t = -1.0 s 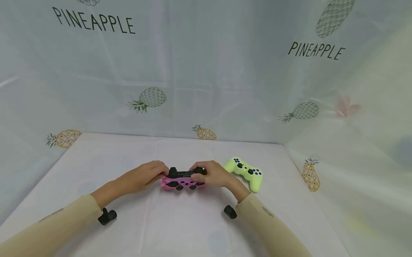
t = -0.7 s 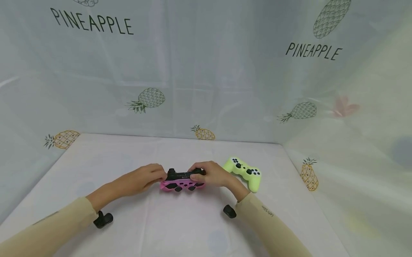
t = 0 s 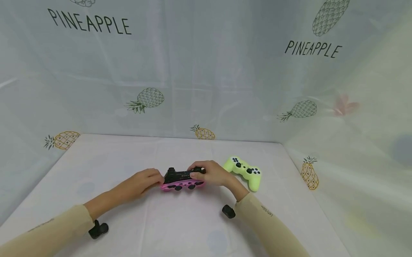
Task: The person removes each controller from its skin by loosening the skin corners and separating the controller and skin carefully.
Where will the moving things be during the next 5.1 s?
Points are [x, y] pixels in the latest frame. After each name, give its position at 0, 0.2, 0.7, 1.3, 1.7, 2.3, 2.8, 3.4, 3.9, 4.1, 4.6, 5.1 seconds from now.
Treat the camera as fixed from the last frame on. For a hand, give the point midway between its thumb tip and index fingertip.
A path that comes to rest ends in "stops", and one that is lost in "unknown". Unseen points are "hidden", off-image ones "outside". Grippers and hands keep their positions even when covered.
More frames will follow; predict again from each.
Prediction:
black game controller: [183, 177] [183, 177] [183, 176] [185, 173] [187, 168] [188, 171] [186, 173] [184, 179] [184, 183] stops
pink silicone controller skin: [183, 185] [183, 184] [184, 183] [185, 179] [187, 174] [187, 176] [186, 178] [184, 184] [183, 189] stops
left hand: [161, 188] [160, 188] [170, 177] [171, 169] [176, 169] [176, 173] [173, 175] [170, 180] stops
right hand: [189, 175] [188, 173] [192, 172] [195, 170] [199, 165] [201, 167] [200, 171] [195, 181] [195, 189] [196, 188] [196, 191] [194, 198]

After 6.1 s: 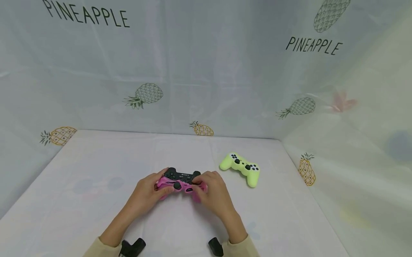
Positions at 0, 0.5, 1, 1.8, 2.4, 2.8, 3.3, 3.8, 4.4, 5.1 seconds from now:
black game controller: [182, 179] [178, 178] [177, 178] [179, 180] [181, 181] [179, 180] [183, 179] [179, 170] [180, 168] [179, 174]
pink silicone controller skin: [182, 187] [172, 186] [171, 186] [171, 188] [172, 189] [176, 189] [181, 189] [179, 177] [180, 174] [179, 181]
left hand: [171, 180] [171, 181] [170, 182] [169, 184] [168, 183] [168, 183] [168, 181] [162, 173] [161, 182] [160, 193]
right hand: [193, 188] [180, 187] [181, 187] [179, 194] [178, 198] [182, 192] [198, 189] [197, 181] [198, 181] [198, 191]

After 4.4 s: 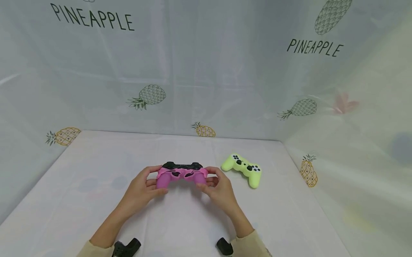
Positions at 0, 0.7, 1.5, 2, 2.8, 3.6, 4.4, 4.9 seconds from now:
black game controller: [182, 168] [181, 174] [181, 179] [181, 178] stops
pink silicone controller skin: [182, 174] [181, 181] [181, 186] stops
left hand: [164, 181] [162, 193] [163, 197] [162, 194] [162, 196] [161, 197] [160, 196] [161, 192]
right hand: [200, 181] [200, 191] [199, 197] [199, 195] [202, 197] [201, 198] [200, 197] [199, 194]

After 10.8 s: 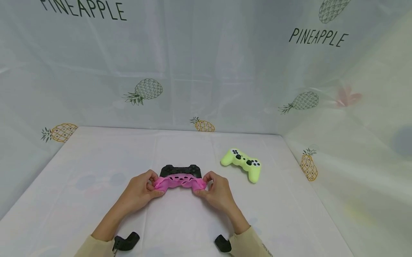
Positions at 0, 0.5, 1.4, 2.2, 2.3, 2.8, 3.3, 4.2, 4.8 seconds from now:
black game controller: [180, 171] [178, 168] [179, 164] [179, 162] [179, 162] [180, 160] [184, 158] stops
pink silicone controller skin: [180, 181] [178, 177] [179, 174] [179, 172] [179, 172] [179, 174] [179, 178] [179, 182] [179, 183]
left hand: [159, 190] [158, 186] [159, 182] [159, 180] [160, 180] [160, 179] [161, 181] [163, 187] [165, 184]
right hand: [199, 190] [197, 186] [197, 181] stops

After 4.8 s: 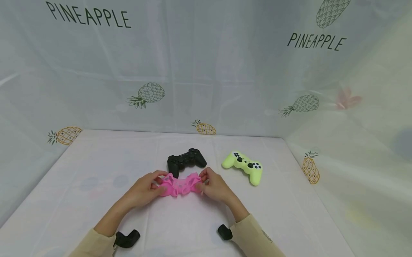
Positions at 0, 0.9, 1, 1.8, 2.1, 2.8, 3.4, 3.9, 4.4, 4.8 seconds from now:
pink silicone controller skin: [180, 185] [180, 187] [180, 187] [176, 188] [176, 188] [175, 189] [174, 190] [171, 191] [152, 191] [135, 191]
left hand: [166, 185] [163, 188] [162, 188] [157, 188] [158, 188] [158, 187] [156, 187] [153, 187] [133, 185] [114, 185]
right hand: [198, 184] [198, 185] [198, 184] [195, 188] [194, 190] [193, 190] [193, 189] [191, 190] [172, 192] [156, 192]

